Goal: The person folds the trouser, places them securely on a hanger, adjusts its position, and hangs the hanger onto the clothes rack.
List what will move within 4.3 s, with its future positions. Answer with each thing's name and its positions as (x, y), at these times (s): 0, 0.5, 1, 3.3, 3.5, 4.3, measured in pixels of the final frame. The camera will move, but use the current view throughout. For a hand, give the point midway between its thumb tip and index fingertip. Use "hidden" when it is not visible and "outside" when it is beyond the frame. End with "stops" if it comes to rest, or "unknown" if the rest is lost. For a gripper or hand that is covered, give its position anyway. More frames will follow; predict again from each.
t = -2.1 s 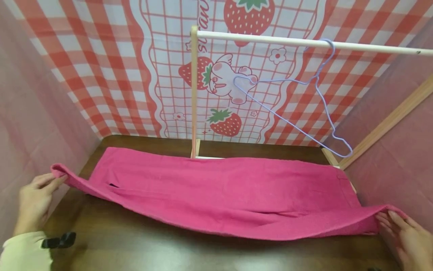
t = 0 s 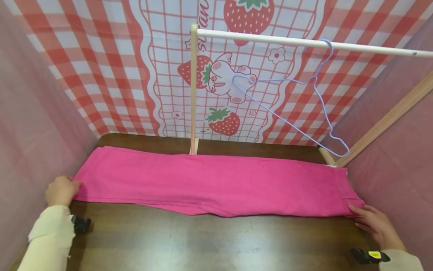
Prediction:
pink trousers: (222, 185) (221, 185) (224, 189) (223, 198) stops

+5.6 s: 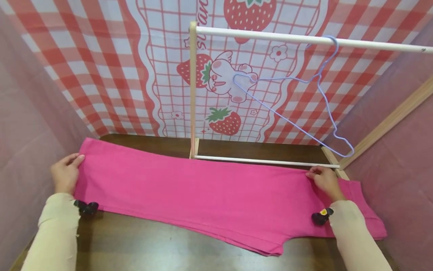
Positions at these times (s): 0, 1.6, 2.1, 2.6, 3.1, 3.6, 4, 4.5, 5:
left hand: (90, 153) (80, 193) unknown
right hand: (311, 173) (365, 218) (379, 193) (356, 200) (354, 216) (348, 213) (325, 211) (310, 209) (289, 225)

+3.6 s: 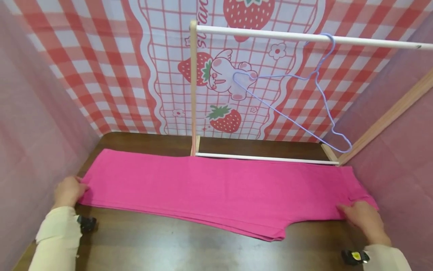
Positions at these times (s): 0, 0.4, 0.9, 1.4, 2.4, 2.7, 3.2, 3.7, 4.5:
right hand: (346, 209) (323, 207) (308, 205) (288, 220) (274, 228) (276, 236) (283, 228) (286, 228) (286, 240)

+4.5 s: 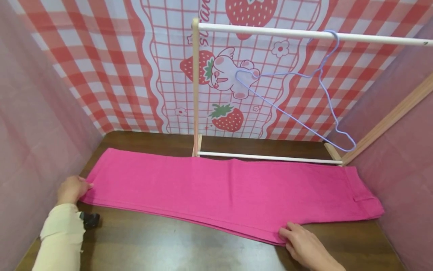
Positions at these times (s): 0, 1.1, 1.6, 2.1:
right hand: (289, 240) (252, 240) (287, 215) (297, 205)

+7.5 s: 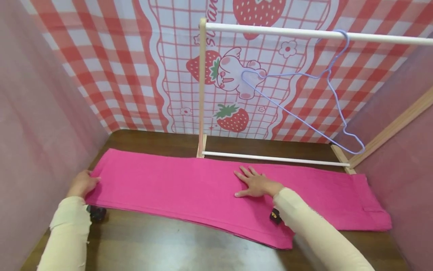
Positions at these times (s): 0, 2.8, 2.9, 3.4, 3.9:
right hand: (240, 182) (367, 200) (371, 204) (381, 212) (372, 207)

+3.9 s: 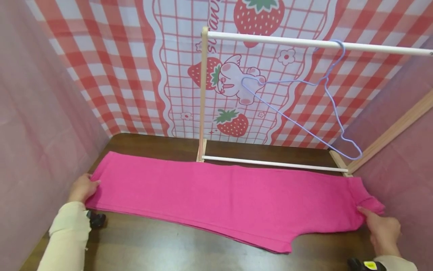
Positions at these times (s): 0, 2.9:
left hand: (99, 179) (93, 192)
right hand: (370, 212) (378, 224)

